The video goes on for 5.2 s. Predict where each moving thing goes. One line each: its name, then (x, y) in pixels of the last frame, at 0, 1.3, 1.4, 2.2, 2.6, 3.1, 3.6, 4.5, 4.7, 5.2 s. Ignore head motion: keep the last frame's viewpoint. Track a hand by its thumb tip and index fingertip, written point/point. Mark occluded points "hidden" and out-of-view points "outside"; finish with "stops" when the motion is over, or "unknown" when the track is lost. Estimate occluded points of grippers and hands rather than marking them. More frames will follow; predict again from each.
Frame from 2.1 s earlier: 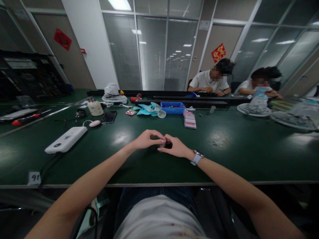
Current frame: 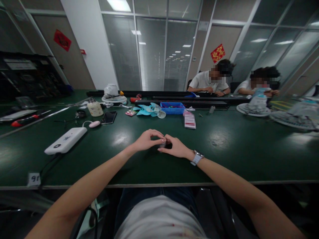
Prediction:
left hand: (165, 142)/(166, 141) (144, 142)/(145, 136) (146, 140)/(146, 134) (165, 140)/(163, 136) (165, 141)/(164, 130) (152, 123)/(152, 121) (161, 146)/(163, 140) (164, 140)/(164, 140) (159, 134)/(159, 133) (144, 142)/(145, 141)

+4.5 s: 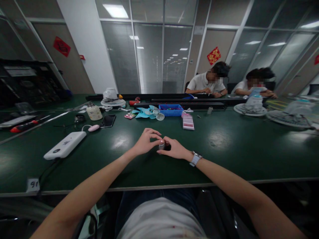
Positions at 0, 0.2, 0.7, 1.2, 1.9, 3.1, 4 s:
left hand: (162, 142)/(163, 142) (158, 136)/(158, 135) (143, 144)/(144, 143) (141, 147)/(142, 144) (163, 143)/(163, 142) (164, 155)/(164, 145) (164, 155)/(163, 147)
right hand: (158, 153)/(162, 146) (158, 153)/(162, 146) (158, 153)/(162, 146) (158, 153)/(161, 146) (158, 153)/(162, 147) (160, 145)/(156, 143) (161, 145)/(157, 143)

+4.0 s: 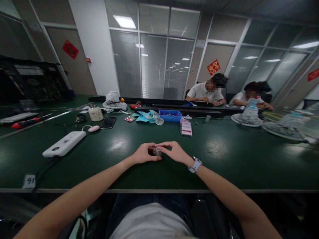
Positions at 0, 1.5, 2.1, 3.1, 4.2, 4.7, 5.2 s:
right hand: (159, 149)/(155, 147) (176, 144)/(174, 144) (177, 146)/(176, 142) (158, 144)/(156, 144) stops

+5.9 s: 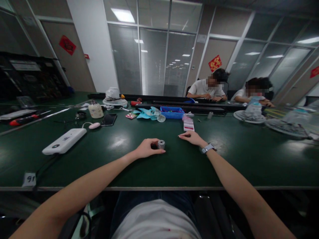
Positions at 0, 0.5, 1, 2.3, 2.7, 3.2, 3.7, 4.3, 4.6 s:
right hand: (180, 137)/(179, 136) (180, 138)/(179, 136) (160, 142)/(158, 141) (161, 144)/(162, 140) (161, 142)/(159, 141) (170, 133)/(169, 133) (179, 139)/(178, 136) (167, 137)/(165, 136) (160, 142)/(159, 140)

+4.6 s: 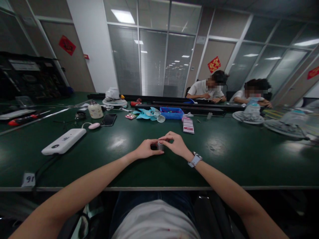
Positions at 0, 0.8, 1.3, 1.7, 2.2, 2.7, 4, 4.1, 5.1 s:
right hand: (160, 142)/(158, 140) (160, 144)/(158, 140) (160, 146)/(160, 141) (159, 144)/(159, 142) (161, 142)/(159, 141) (175, 133)/(174, 132) (160, 142)/(159, 141) (161, 142)/(159, 141) (161, 145)/(160, 141)

